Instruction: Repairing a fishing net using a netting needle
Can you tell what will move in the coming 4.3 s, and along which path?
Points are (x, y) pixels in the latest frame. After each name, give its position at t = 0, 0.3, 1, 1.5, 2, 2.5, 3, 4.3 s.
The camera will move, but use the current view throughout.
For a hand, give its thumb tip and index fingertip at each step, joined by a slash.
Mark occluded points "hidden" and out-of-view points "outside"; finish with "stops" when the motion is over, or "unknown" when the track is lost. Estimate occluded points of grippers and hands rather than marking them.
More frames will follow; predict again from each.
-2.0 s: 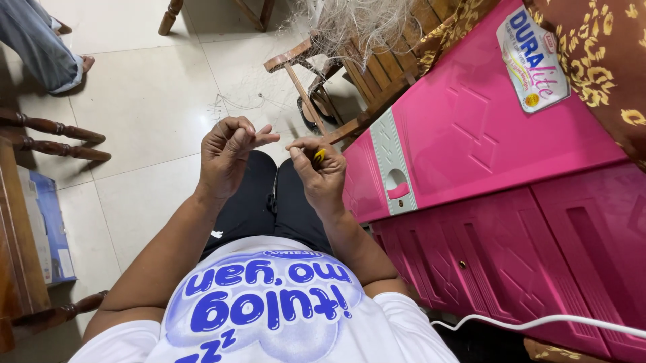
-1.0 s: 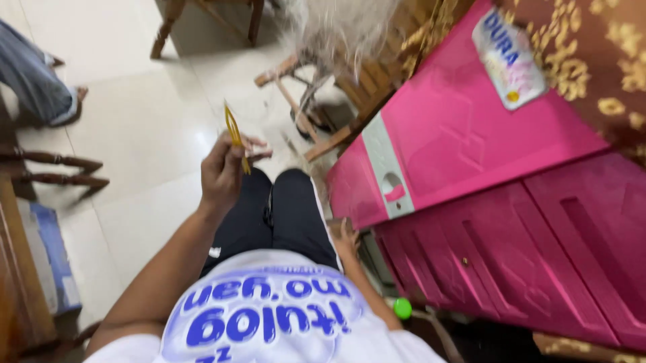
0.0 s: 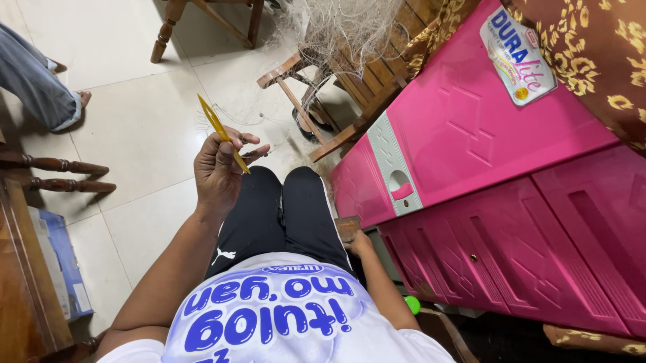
yellow netting needle: (223, 134) (220, 131) (224, 138) (218, 133) (220, 132) (215, 136) (200, 138) (208, 126)
metal scissors: (281, 213) (281, 213) (281, 213) hidden hidden hidden hidden (339, 149)
clear nylon fishing net strand: (262, 154) (260, 153) (266, 159) (262, 155) (261, 156) (258, 160) (245, 161) (261, 152)
left hand: (225, 142)/(237, 146) (221, 139)/(236, 145) (226, 145)/(239, 150) (221, 140)/(234, 143) (222, 139)/(236, 144) (217, 144)/(230, 149) (201, 146)/(215, 149) (211, 134)/(224, 137)
right hand: (339, 245)/(351, 238) (339, 246)/(352, 242) (329, 226)/(330, 229) (277, 196)/(272, 181) (275, 200)/(277, 191) (268, 200)/(272, 191) (271, 187)/(268, 180) (359, 152)/(364, 140)

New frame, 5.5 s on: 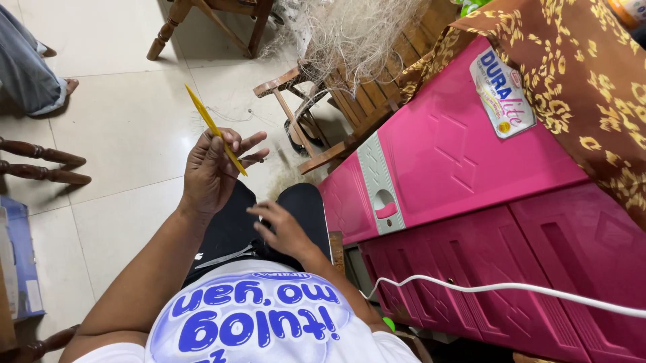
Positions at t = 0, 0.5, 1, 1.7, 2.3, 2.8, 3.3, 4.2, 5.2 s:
yellow netting needle: (216, 130) (253, 152) (295, 183) (290, 193) (294, 219) (276, 197) (268, 200) (264, 163) (323, 180)
clear nylon fishing net strand: (261, 159) (258, 161) (262, 163) (259, 162) (266, 166) (262, 169) (255, 168) (255, 174) (250, 171)
left hand: (217, 135)/(231, 139) (247, 163)/(259, 166) (212, 141)/(232, 147) (207, 135)/(220, 141) (218, 140)/(232, 146) (230, 148)/(234, 141) (219, 141)/(227, 134) (205, 139)/(228, 132) (201, 139)/(220, 132)
right hand: (255, 226)/(246, 211) (240, 163)/(252, 139) (293, 188)/(279, 197) (289, 193)/(274, 190) (289, 229)/(290, 216) (272, 191)/(271, 182) (258, 193)/(259, 176) (263, 172)/(267, 160) (326, 186)/(330, 179)

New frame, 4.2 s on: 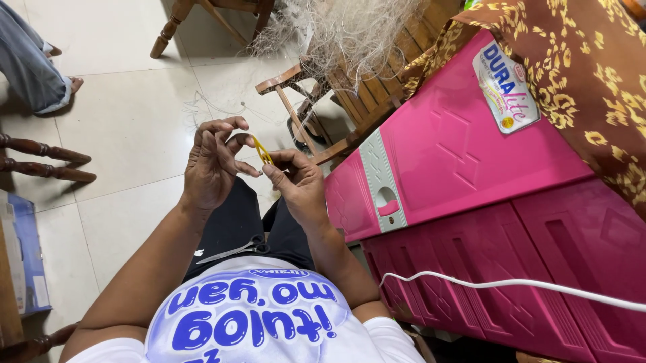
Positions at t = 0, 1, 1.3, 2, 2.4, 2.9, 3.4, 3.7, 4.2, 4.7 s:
yellow netting needle: (265, 158) (324, 175) (302, 156) (231, 195) (232, 194) (262, 183) (276, 179) (279, 177) (281, 166) (294, 147)
clear nylon fishing net strand: (256, 169) (251, 166) (247, 168) (244, 167) (236, 165) (236, 160) (238, 162) (244, 159) (248, 160) (244, 166)
left hand: (207, 134)/(229, 127) (203, 134)/(221, 127) (204, 132)/(225, 124) (231, 148)/(240, 143) (199, 133)/(208, 141) (199, 140)/(200, 146) (229, 153)/(204, 150) (240, 153)/(214, 158) (249, 158)/(220, 161) (240, 154)/(213, 155)
right hand: (264, 168)/(269, 155) (326, 181)/(331, 174) (299, 161)/(294, 161) (233, 195)/(220, 168) (229, 196)/(219, 166) (245, 181)/(238, 162) (255, 175)/(246, 162) (258, 175)/(249, 161) (276, 171)/(258, 150) (282, 153)/(265, 152)

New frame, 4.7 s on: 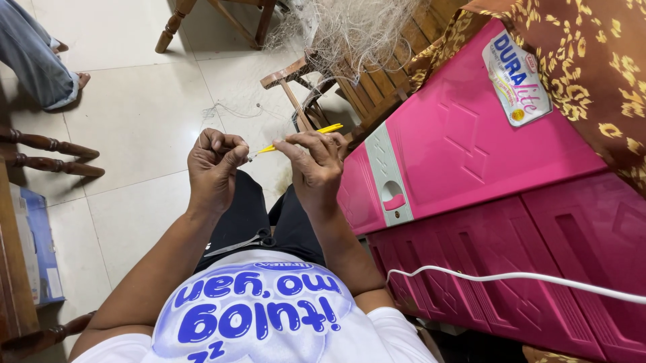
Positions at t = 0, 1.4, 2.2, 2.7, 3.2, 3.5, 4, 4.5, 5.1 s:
yellow netting needle: (300, 138) (281, 211) (282, 184) (286, 177) (285, 181) (276, 183) (284, 184) (289, 178) (299, 164)
left hand: (246, 146)/(219, 147) (251, 146)/(222, 148) (247, 147)/(228, 152) (244, 150)/(227, 147) (255, 153)/(228, 148) (255, 154)/(228, 150) (254, 150)/(219, 149) (255, 147)/(223, 146) (216, 136)/(220, 150)
right hand: (287, 145)/(271, 143) (282, 225)/(280, 218) (258, 178)/(253, 175) (265, 170)/(259, 167) (265, 174)/(260, 172) (256, 173)/(247, 164) (257, 177)/(248, 167) (264, 167)/(255, 162) (292, 166)/(291, 137)

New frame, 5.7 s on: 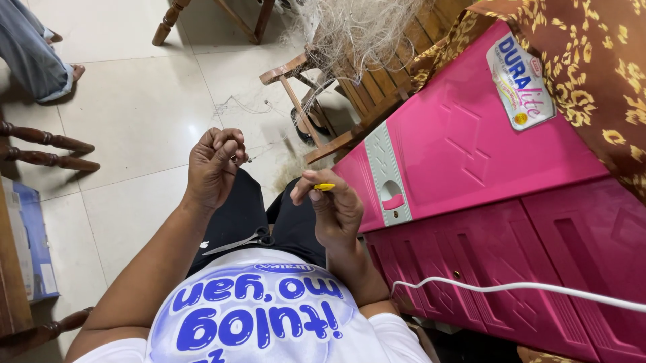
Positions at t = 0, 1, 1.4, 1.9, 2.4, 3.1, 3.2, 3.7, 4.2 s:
yellow netting needle: (323, 188) (334, 161) (332, 164) (283, 199) (286, 160) (312, 169) (313, 164) (304, 179) (314, 175)
left hand: (236, 141)/(218, 149) (249, 148)/(219, 149) (252, 148)/(222, 150) (257, 157)/(221, 147) (231, 138)/(214, 145) (230, 139)/(201, 151) (229, 138)/(202, 151) (239, 138)/(214, 152) (235, 141)/(218, 148)
right hand: (313, 190)/(305, 173) (303, 152)/(302, 153) (297, 147)/(298, 150) (251, 193)/(247, 187) (282, 153)/(275, 135) (311, 160)/(300, 147) (302, 169)/(295, 149) (283, 167)/(273, 170) (292, 158)/(281, 158)

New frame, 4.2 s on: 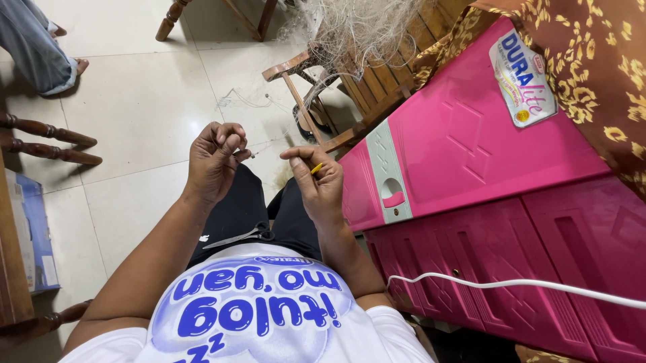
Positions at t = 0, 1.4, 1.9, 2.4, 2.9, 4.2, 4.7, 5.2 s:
yellow netting needle: (315, 169) (238, 207) (281, 170) (290, 176) (318, 185) (268, 155) (266, 156) (265, 160)
clear nylon fishing net strand: (252, 155) (263, 157) (256, 154) (249, 153) (250, 156) (257, 164) (264, 166) (264, 166)
left hand: (238, 135)/(221, 143) (257, 149)/(239, 151) (232, 130)/(228, 141) (235, 127)/(216, 146) (236, 138)/(214, 152) (245, 150)/(225, 156) (235, 147)/(238, 153) (239, 144)/(248, 154)
right hand: (294, 153)/(283, 152) (238, 218)/(224, 167) (283, 179)/(283, 152) (293, 184)/(287, 168) (319, 191)/(314, 178) (279, 160)/(269, 149) (277, 154)/(270, 148) (266, 163)/(276, 152)

